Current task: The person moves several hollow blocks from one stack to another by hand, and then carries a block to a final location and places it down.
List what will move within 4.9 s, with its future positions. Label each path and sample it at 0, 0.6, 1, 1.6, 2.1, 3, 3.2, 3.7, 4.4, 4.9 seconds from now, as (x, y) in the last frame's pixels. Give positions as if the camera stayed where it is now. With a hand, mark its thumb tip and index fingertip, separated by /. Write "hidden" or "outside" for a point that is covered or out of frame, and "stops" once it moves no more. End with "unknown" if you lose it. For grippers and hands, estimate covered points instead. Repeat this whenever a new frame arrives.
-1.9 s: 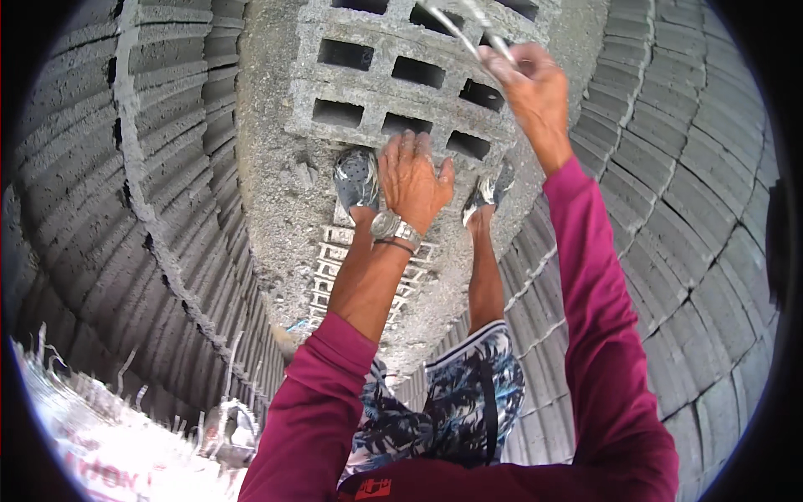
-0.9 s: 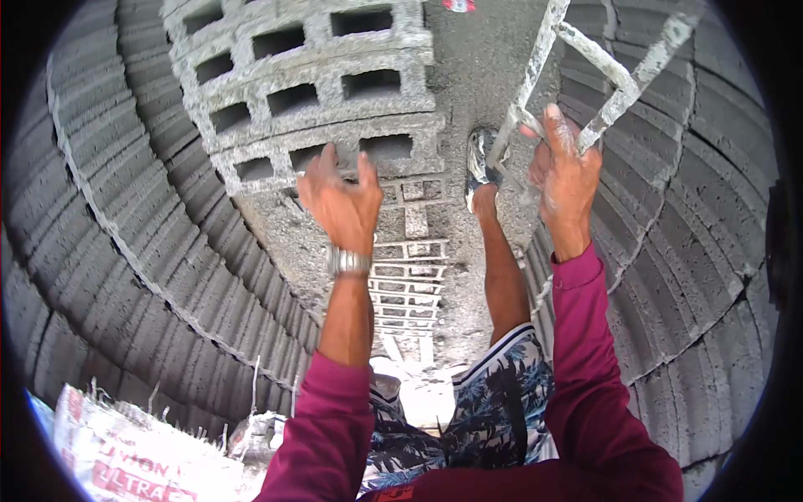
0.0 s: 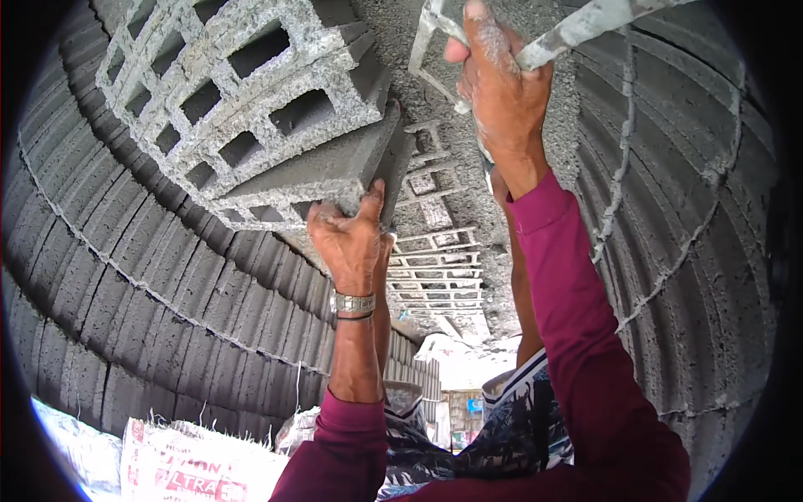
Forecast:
white metal ladder-shaped frame: (489, 31) (434, 38) (463, 8) outside outside outside hidden hidden outside hidden
gray hollow concrete block: (241, 148) (241, 148) (241, 148) (241, 151) (256, 156) (234, 161) (249, 149) stops
gray hollow concrete block: (201, 100) (201, 100) (201, 100) (201, 100) (201, 100) (201, 100) (201, 100) (216, 105) (229, 100) (200, 86)
left hand: (378, 189)/(352, 226) (383, 190)/(355, 213) (397, 178)/(368, 192) (358, 84)/(334, 122) (327, 135)/(292, 185) (359, 119)/(332, 136) (349, 100)/(309, 93) (341, 27)/(308, 61) (317, 72)/(273, 115) (286, 19)/(251, 40)
right hand: (474, 22)/(449, 53) (411, 67)/(409, 84) (446, 42)/(437, 72) (494, 25)/(474, 52) outside/(398, 3) outside/(435, 13) (572, 19)/(550, 57) outside outside outside

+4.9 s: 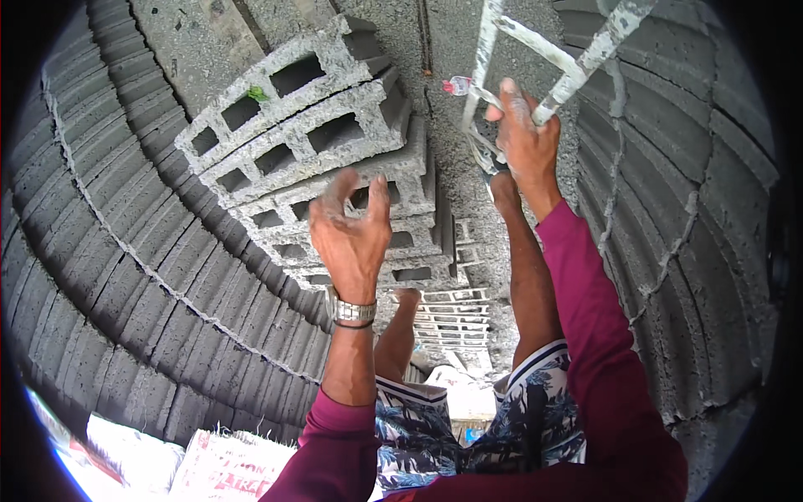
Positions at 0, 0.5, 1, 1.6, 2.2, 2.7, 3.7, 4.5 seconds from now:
white metal ladder-shaped frame: (542, 50) (501, 23) (423, 13) outside outside outside outside (525, 128)
gray hollow concrete block: (276, 159) (296, 159) (292, 165) (289, 157) stops
left hand: (388, 178)/(353, 176) (370, 140)/(351, 172) (368, 151)/(341, 180) (344, 42)/(296, 65) (331, 78)/(311, 101) (329, 75)/(306, 111) (344, 74)/(317, 112) (324, 250)/(304, 228)
right hand: (508, 82)/(487, 106) (490, 6)/(468, 45) (423, 42)/(419, 72) outside/(451, 5) outside outside outside/(379, 8) (520, 272)/(543, 276)

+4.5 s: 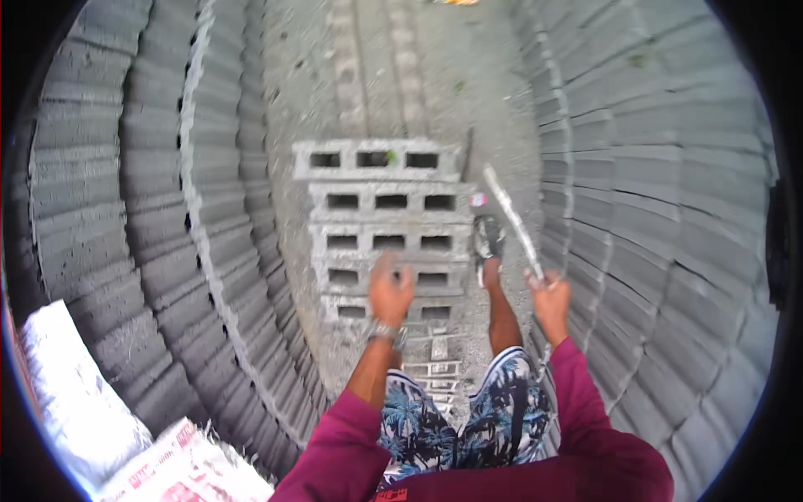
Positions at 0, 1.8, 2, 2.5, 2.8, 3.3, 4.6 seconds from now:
gray hollow concrete block: (389, 311) (389, 306) (396, 324) outside outside outside outside
left hand: (405, 267)/(391, 253) (415, 300)/(395, 300) (405, 338)/(394, 335) outside outside outside outside
right hand: (523, 278)/(531, 288) outside outside outside outside outside outside

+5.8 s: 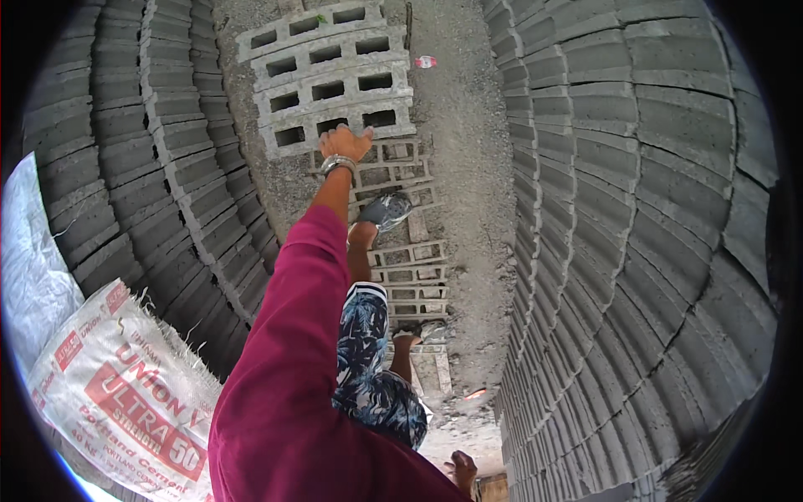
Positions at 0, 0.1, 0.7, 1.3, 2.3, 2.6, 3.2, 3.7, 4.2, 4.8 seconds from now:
gray hollow concrete block: (331, 127) (331, 129) (393, 254) outside outside outside outside stops
gray hollow concrete block: (327, 90) (327, 90) (327, 90) (327, 90) (327, 90) (327, 90) (327, 90) (327, 90) (327, 90) (368, 172)
left hand: (371, 132)/(345, 134) (369, 125)/(346, 135) (399, 262)/(372, 258) outside outside outside outside (326, 271)/(313, 262) (360, 112)/(336, 113) (361, 184)/(342, 176)
right hand: (455, 454)/(456, 453) (441, 477)/(452, 468) (434, 439)/(458, 430) outside (540, 499)/outside (567, 499)/outside (563, 499)/outside (424, 424)/(428, 418) (447, 457)/(448, 455) (425, 450)/(433, 447)

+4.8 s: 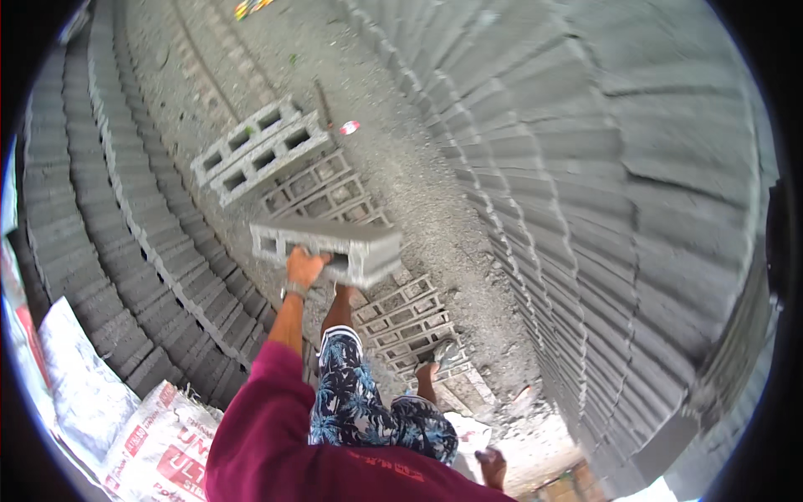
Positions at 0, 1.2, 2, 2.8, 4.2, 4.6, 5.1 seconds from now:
gray hollow concrete block: (324, 248) (643, 475) (688, 427) (690, 421) (696, 405) stops
left hand: (323, 260)/(308, 260) outside/(635, 499) (680, 444)/(691, 432) (683, 438)/(693, 422) (362, 400)/(357, 395) (345, 406)/(331, 400) (297, 277)/(285, 281)
right hand: (482, 453)/(491, 448) (580, 486)/(587, 483) (656, 437)/(643, 470) (653, 464)/(650, 461) (655, 459)/(649, 462) (622, 446)/(621, 438) (498, 426)/(498, 422)

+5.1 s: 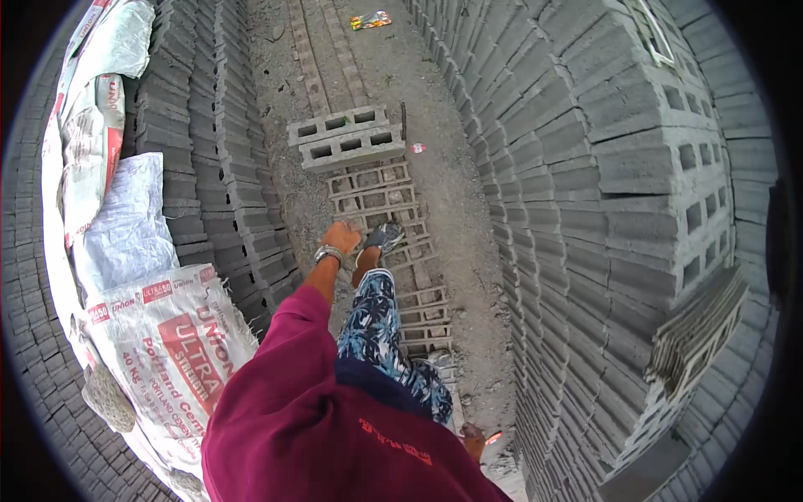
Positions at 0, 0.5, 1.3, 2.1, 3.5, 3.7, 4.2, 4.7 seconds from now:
gray hollow concrete block: (351, 147) (352, 150) (435, 297) (556, 499) (655, 469) (658, 465) (659, 463) (665, 464)
left hand: (360, 228)/(346, 230) (378, 143)/(364, 150) (447, 312)/(420, 301) outside (648, 487)/(661, 473) (651, 486)/(663, 471) (651, 484)/(664, 472) (497, 372)/(500, 356)
right hand: (466, 429)/(466, 428) (453, 455)/(455, 461) (454, 412)/(499, 394) outside (629, 472)/outside (632, 471)/outside (631, 474)/outside (445, 436)/(448, 428)

